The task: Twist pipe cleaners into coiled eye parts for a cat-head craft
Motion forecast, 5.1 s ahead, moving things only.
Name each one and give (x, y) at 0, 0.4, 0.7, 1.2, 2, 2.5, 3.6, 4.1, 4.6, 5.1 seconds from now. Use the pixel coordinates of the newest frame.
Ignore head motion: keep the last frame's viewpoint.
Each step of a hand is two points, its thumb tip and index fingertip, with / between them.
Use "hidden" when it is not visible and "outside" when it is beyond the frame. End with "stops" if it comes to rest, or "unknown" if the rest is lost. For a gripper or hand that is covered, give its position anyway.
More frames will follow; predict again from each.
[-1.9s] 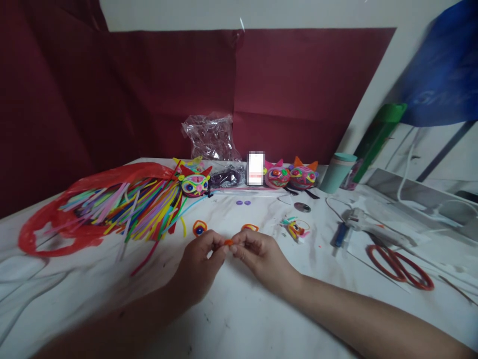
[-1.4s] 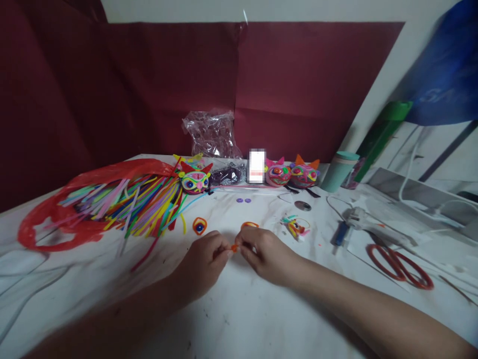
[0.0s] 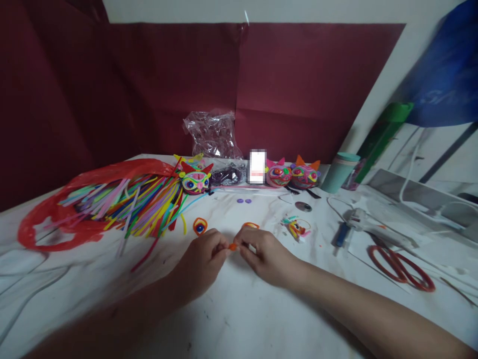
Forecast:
orange pipe cleaner coil: (232, 246) (230, 240) (234, 240) (234, 253) (233, 244) (229, 242) (242, 279) (240, 275) (245, 278) (241, 271)
left hand: (227, 249)/(225, 257) (227, 244)/(225, 253) (232, 248)/(229, 258) (227, 252)/(225, 261) (226, 248)/(224, 257) (226, 245)/(224, 254) (231, 279)/(235, 287) (230, 272)/(230, 284) (235, 273)/(239, 286) (235, 261)/(231, 278)
right hand: (242, 249)/(235, 256) (233, 243)/(233, 249) (235, 240)/(237, 249) (238, 254)/(238, 258) (239, 248)/(238, 254) (231, 245)/(234, 250) (234, 197)/(235, 197) (243, 193)/(244, 189) (276, 202)/(278, 202) (244, 189)/(245, 186)

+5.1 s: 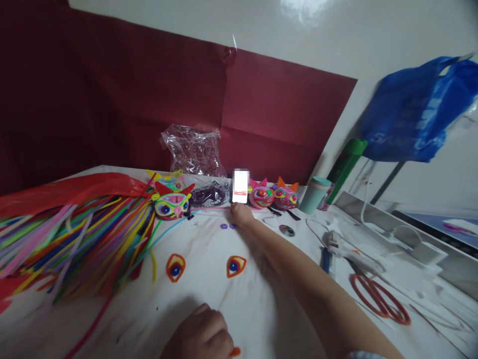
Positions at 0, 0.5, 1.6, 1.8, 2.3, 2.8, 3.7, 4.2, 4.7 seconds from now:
orange pipe cleaner coil: (235, 351) outside (223, 309) (225, 315) (224, 310) (227, 317) (227, 315) (224, 310) (230, 310)
left hand: (227, 337)/outside (223, 354)/outside (223, 313)/(217, 329) (219, 318)/(213, 337) (222, 314)/(221, 329) (220, 323)/(216, 340) (218, 322)/(217, 337) (219, 317)/(218, 331) (220, 320)/(220, 332)
right hand: (228, 214)/(230, 209) (265, 228)/(260, 227) (235, 309)/(228, 316) (237, 321)/(228, 326) (231, 319)/(228, 324) (233, 322)/(236, 333) (233, 316)/(235, 329) (231, 325)/(229, 325) (233, 313)/(237, 323)

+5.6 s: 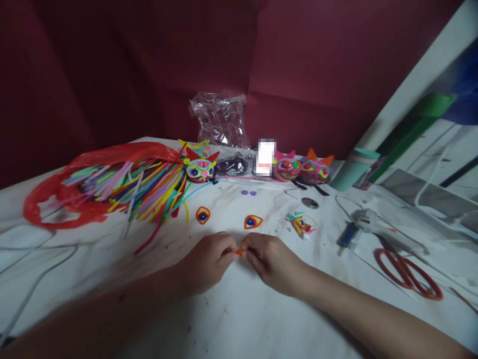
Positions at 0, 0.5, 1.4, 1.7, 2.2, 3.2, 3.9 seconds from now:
orange pipe cleaner coil: (240, 251) (239, 242) (239, 236) (244, 236) (240, 252) (239, 248) (241, 253)
left hand: (235, 253)/(234, 262) (237, 247)/(235, 255) (238, 241)/(235, 250) (239, 245)/(237, 253) (235, 254)/(230, 265) (238, 251)/(233, 260) (236, 254)/(234, 262)
right hand: (251, 254)/(245, 259) (241, 245)/(245, 256) (240, 242)/(242, 245) (245, 236)/(247, 247) (251, 253)/(246, 261) (246, 249)/(243, 256) (247, 255)/(244, 261)

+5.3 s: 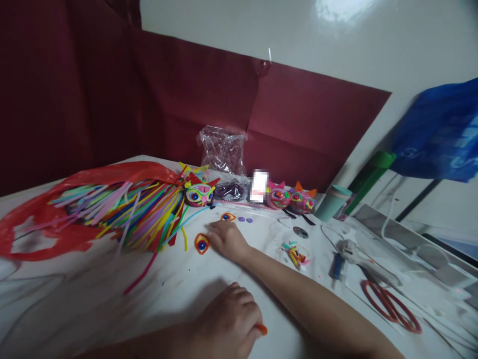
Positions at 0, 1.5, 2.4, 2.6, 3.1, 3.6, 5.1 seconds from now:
orange pipe cleaner coil: (262, 329) (248, 272) (249, 282) (251, 274) (253, 276) (253, 286) (256, 278)
left hand: (257, 329)/(258, 334) (249, 279)/(247, 287) (243, 282)/(239, 292) (243, 276)/(238, 287) (247, 281)/(243, 291) (245, 286)/(242, 296) (250, 279)/(247, 292)
right hand: (209, 235)/(207, 229) (253, 269)/(253, 280) (252, 284)/(257, 293) (257, 278)/(258, 286) (258, 277)/(260, 288) (255, 291)/(258, 297) (262, 277)/(260, 285)

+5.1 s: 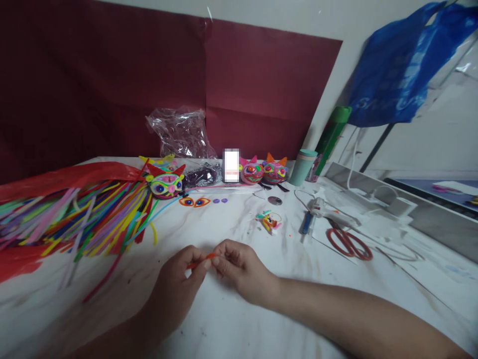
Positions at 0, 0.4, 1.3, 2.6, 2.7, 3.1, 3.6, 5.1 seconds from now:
orange pipe cleaner coil: (212, 256) (212, 260) (210, 260) (210, 255) (211, 257) (213, 258) (209, 261) (211, 267)
right hand: (211, 255)/(216, 263) (214, 262)/(218, 269) (213, 266)/(216, 274) (207, 262)/(211, 266) (209, 259)/(214, 266) (212, 259)/(219, 268) (208, 261)/(215, 272) (210, 271)/(213, 281)

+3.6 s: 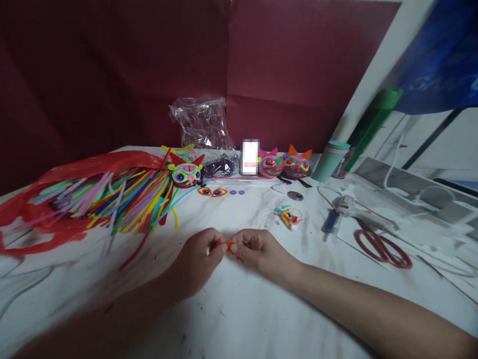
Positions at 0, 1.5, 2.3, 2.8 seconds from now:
orange pipe cleaner coil: (229, 246) (232, 252) (229, 241) (236, 256)
left hand: (223, 245)/(221, 255) (230, 251)/(228, 253) (227, 245)/(227, 252) (229, 254)/(229, 260)

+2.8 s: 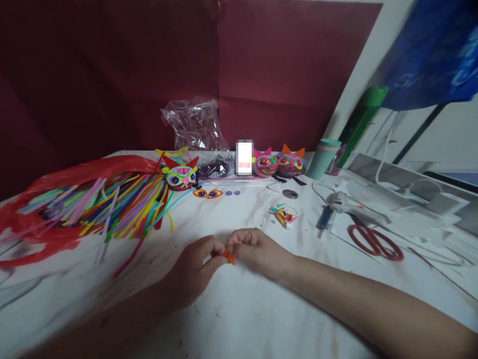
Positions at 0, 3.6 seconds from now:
white hot glue gun: (349, 204) (401, 164)
right hand: (228, 250)/(231, 257) (373, 179)/(350, 182)

